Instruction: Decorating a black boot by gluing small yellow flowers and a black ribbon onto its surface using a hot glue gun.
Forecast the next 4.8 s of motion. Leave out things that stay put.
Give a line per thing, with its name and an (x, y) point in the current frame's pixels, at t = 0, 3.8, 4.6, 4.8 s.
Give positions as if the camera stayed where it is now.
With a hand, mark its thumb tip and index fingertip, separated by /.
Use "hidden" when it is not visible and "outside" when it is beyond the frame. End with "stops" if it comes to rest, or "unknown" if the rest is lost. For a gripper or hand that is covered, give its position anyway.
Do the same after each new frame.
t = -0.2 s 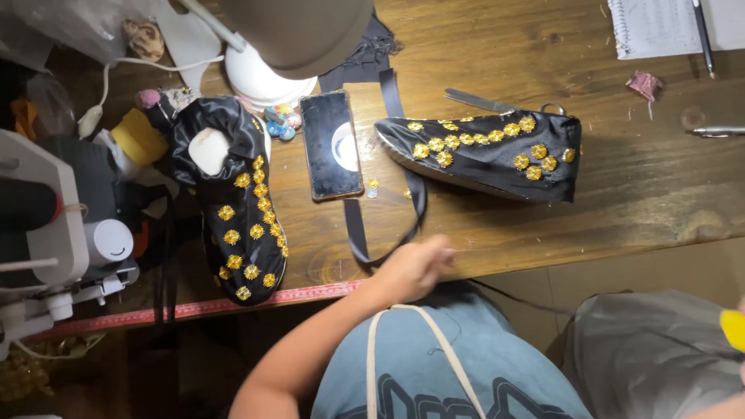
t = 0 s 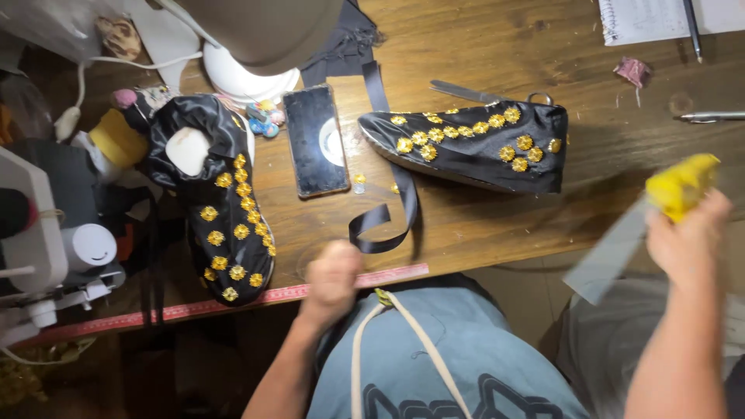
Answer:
black boot with yellow flowers: (475, 145) (481, 145) (473, 91) (474, 104)
yellow hot glue gun: (681, 189) (633, 184) stops
left hand: (349, 265)/(360, 276) (373, 106)/(377, 116) (374, 120)/(353, 98) (379, 126)/(355, 97)
right hand: (647, 205)/(681, 176) (666, 195)/(591, 170) (589, 88)/(577, 85) (545, 149)/(549, 148)

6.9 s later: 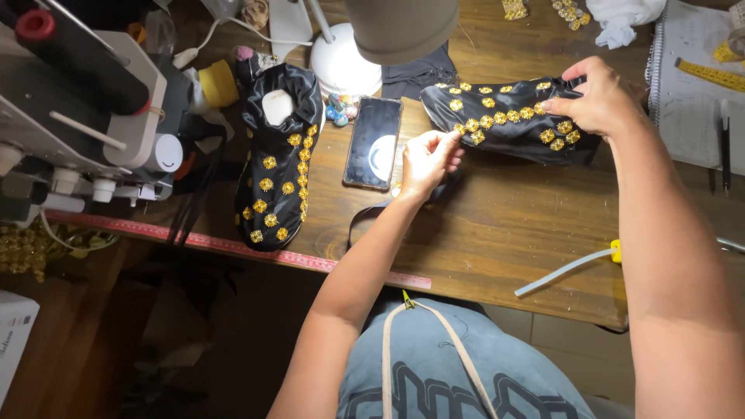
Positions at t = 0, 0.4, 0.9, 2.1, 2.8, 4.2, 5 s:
black boot with yellow flowers: (512, 119) (515, 113) (509, 110) (520, 103) (518, 105) (520, 98) (515, 103)
left hand: (457, 134)/(456, 148) (447, 158)/(449, 157) (481, 122)/(471, 141) (500, 240)/(466, 233) (523, 174)/(535, 132) (537, 230)/(564, 221) (554, 171)/(552, 187)
right hand: (538, 104)/(566, 82) (541, 101)/(565, 76) (537, 97)/(563, 79) (578, 77)/(587, 67) (577, 102)/(583, 78) (573, 95)/(585, 79) (567, 105)/(577, 90)

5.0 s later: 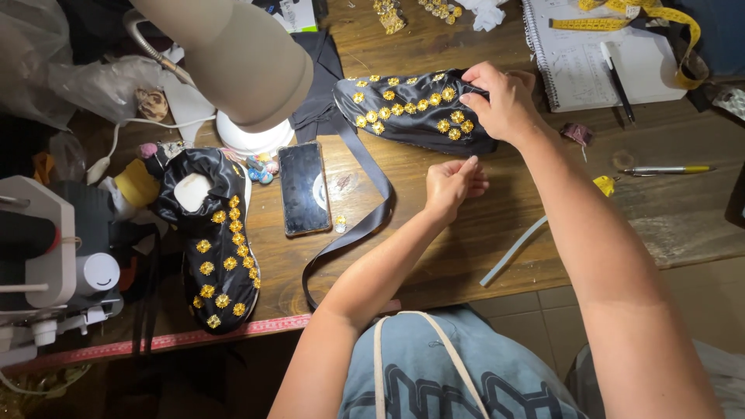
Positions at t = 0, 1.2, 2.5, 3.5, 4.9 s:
black boot with yellow flowers: (417, 111) (413, 138) (413, 138) (406, 134) (403, 139)
left hand: (477, 157)/(481, 172) (444, 251)/(452, 243) (398, 293)/(386, 295) (421, 153)/(411, 141) (434, 277)/(441, 275)
right hand: (463, 97)/(466, 82) (590, 246)/(565, 250) (422, 243)/(429, 246) (442, 143)/(444, 136) (444, 133)/(445, 135)

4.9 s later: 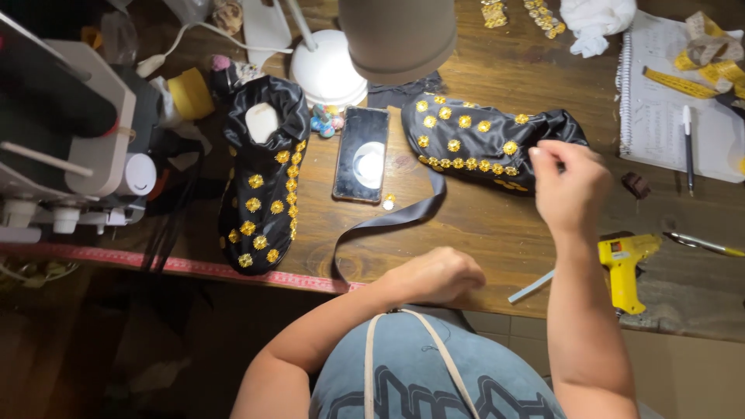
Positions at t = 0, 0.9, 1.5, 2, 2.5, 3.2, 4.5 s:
black boot with yellow flowers: (494, 143) (494, 143) (490, 145) (490, 135) (514, 45) (501, 67) (501, 67)
metal scissors: hidden hidden hidden hidden (537, 141) (525, 147) (585, 159)
left hand: (478, 288)/(485, 288) (473, 289)/(482, 271) (440, 276)/(421, 273) (420, 268)/(413, 265) (417, 252)/(417, 241) (416, 247)/(418, 241) (465, 254)/(453, 257)
right hand: (535, 152)/(535, 154) (480, 280)/(487, 270) (496, 158)/(523, 160) (502, 142)/(527, 137) (533, 43)/(538, 24) (527, 151)/(528, 143) (477, 272)/(494, 250)

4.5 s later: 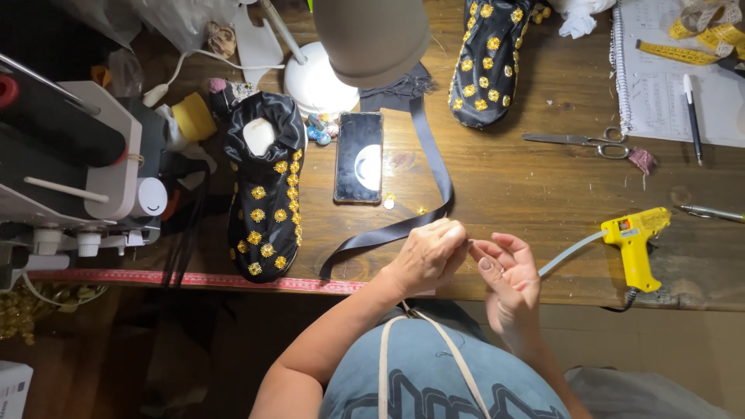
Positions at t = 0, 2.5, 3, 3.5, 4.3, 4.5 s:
black boot with yellow flowers: (264, 186) (264, 186) (264, 186) (264, 186) (278, 210) (276, 202)
black satin ribbon: (440, 209) (440, 209) (440, 209) (442, 221) (520, 173) (484, 195)
left hand: (469, 243)/(457, 247) (444, 264)/(439, 266) (414, 242)/(406, 216) (415, 235)/(404, 240) (322, 171)/(277, 148) (306, 164)/(281, 154)

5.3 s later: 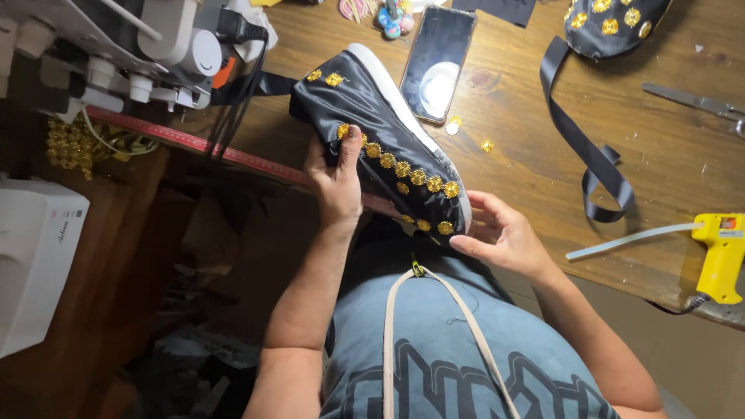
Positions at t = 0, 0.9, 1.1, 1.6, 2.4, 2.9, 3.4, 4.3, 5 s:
black boot with yellow flowers: (382, 145) (394, 147) (395, 148) (384, 152) (390, 135) (384, 126) (371, 104) (377, 102) (369, 115)
black satin ribbon: (588, 151) (588, 151) (588, 151) (588, 151) (588, 145) (461, 172) (438, 142) (411, 139) (415, 118)
left hand: (357, 127)/(343, 119) (365, 146)/(339, 133) (353, 134)/(333, 133) (350, 125)/(323, 141) (399, 99)/(375, 102) (404, 85)/(381, 75) (390, 159)/(382, 156) (385, 158)/(385, 152) (399, 165)/(403, 146)
right hand: (451, 246)/(457, 195) (462, 225)/(476, 188) (459, 230)/(474, 192) (449, 248)/(460, 202) (541, 102)/(554, 103) (473, 172)/(476, 177) (421, 138)/(433, 146) (401, 129)/(410, 120) (416, 107)/(427, 81)

